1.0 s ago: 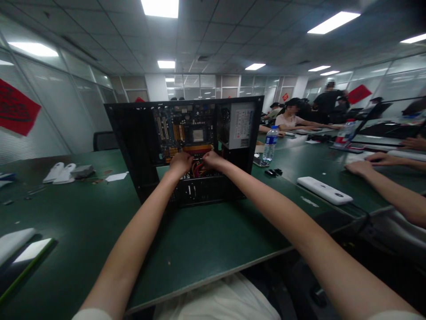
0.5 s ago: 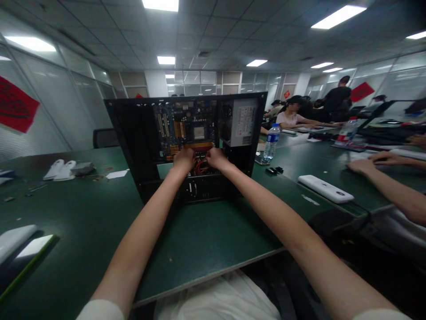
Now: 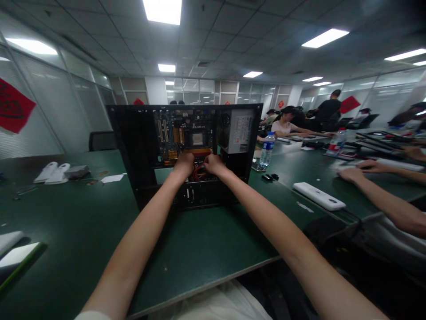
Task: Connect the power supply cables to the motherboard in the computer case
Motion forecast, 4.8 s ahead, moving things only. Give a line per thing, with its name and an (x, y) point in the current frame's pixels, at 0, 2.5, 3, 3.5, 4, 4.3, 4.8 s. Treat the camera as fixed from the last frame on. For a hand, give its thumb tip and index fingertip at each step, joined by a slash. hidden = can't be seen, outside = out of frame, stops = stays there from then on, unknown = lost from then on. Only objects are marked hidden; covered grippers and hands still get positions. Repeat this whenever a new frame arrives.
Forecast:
multicolored power cable bundle with black connector: (199, 170) (206, 169) (209, 169) (205, 168) (194, 147) (202, 145) (205, 152)
left hand: (191, 163)/(192, 164) (193, 165)/(194, 165) (202, 168)/(197, 162) (197, 175)/(197, 169) (197, 139)/(186, 135) (202, 141)/(191, 137) (192, 157)/(189, 135)

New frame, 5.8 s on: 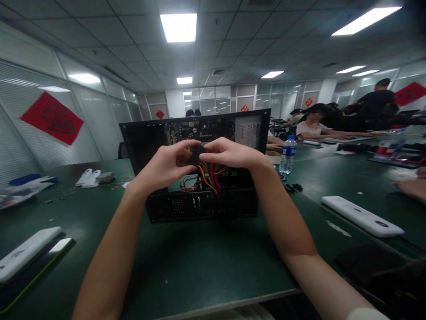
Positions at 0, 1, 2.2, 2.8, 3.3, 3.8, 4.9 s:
left hand: (198, 168)/(202, 146) (197, 168)/(201, 149) (205, 177)/(203, 182) (203, 176)/(199, 179) (203, 174)/(201, 180) (205, 174)/(201, 181) (200, 170)/(198, 174)
right hand: (196, 160)/(203, 166) (194, 169)/(194, 167) (209, 168)/(214, 170) (208, 168)/(213, 170) (212, 170)/(214, 173) (215, 170)/(209, 168) (209, 169)/(207, 169)

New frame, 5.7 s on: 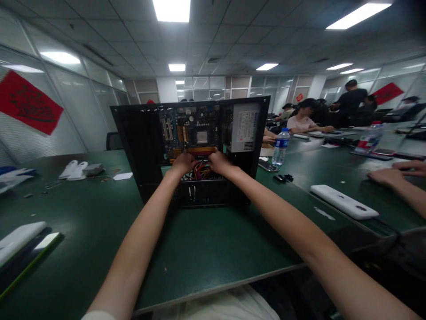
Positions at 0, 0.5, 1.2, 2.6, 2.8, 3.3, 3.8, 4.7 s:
multicolored power cable bundle with black connector: (201, 168) (202, 167) (204, 166) (196, 163) (202, 166) (208, 164) (208, 158) (213, 165)
left hand: (198, 162)/(196, 164) (198, 162)/(196, 164) (202, 170)/(200, 168) (192, 160)/(191, 150) (192, 161)/(196, 149) (186, 171)/(192, 167) (198, 151)/(198, 146) (199, 160)/(199, 137)
right hand: (211, 162)/(209, 163) (211, 163)/(209, 163) (205, 158)/(202, 159) (197, 157)/(186, 146) (195, 153)/(187, 140) (204, 149)/(195, 138) (206, 146)/(198, 134) (206, 155)/(191, 141)

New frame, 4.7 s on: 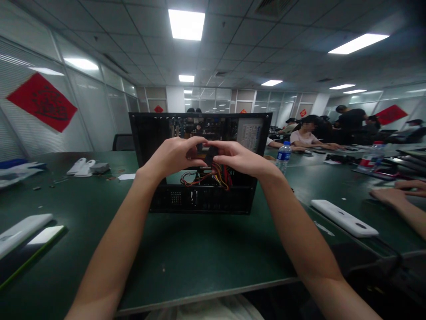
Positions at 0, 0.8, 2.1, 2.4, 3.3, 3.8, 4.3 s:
multicolored power cable bundle with black connector: (217, 171) (217, 172) (218, 172) (214, 171) (211, 172) (201, 175) (202, 176)
left hand: (204, 165)/(206, 144) (201, 166)/(205, 144) (209, 168)/(219, 144) (203, 168)/(211, 151) (203, 163)/(206, 147) (197, 171)/(198, 177) (199, 173)/(199, 177)
right hand: (211, 161)/(199, 147) (207, 166)/(194, 151) (209, 160)/(200, 147) (209, 156)/(199, 139) (204, 161)/(198, 158) (205, 168)/(204, 166) (205, 171)/(204, 168)

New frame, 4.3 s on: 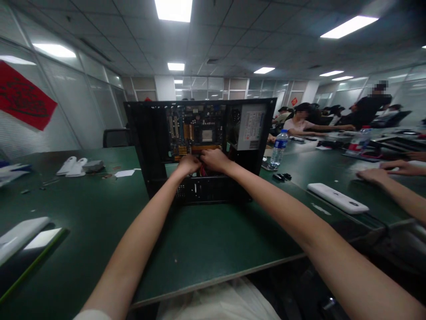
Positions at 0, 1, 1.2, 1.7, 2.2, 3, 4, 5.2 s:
left hand: (200, 165)/(200, 169) (200, 163)/(200, 165) (200, 163)/(200, 165) (202, 164)/(199, 171) (203, 163)/(200, 169) (204, 163)/(201, 168) (203, 163)/(201, 168) (201, 159)/(199, 161)
right hand: (205, 163)/(204, 160) (206, 162)/(205, 161) (206, 163)/(205, 162) (206, 162)/(206, 162) (208, 162)/(206, 159) (207, 162)/(206, 159) (206, 162)/(205, 159) (214, 160)/(209, 159)

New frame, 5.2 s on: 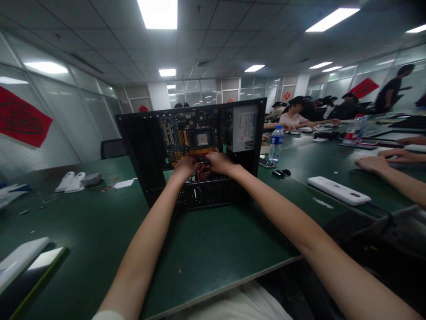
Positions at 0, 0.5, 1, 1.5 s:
right hand: (212, 164)/(207, 163) (213, 162)/(210, 164) (213, 161)/(211, 161) (203, 161)/(204, 163)

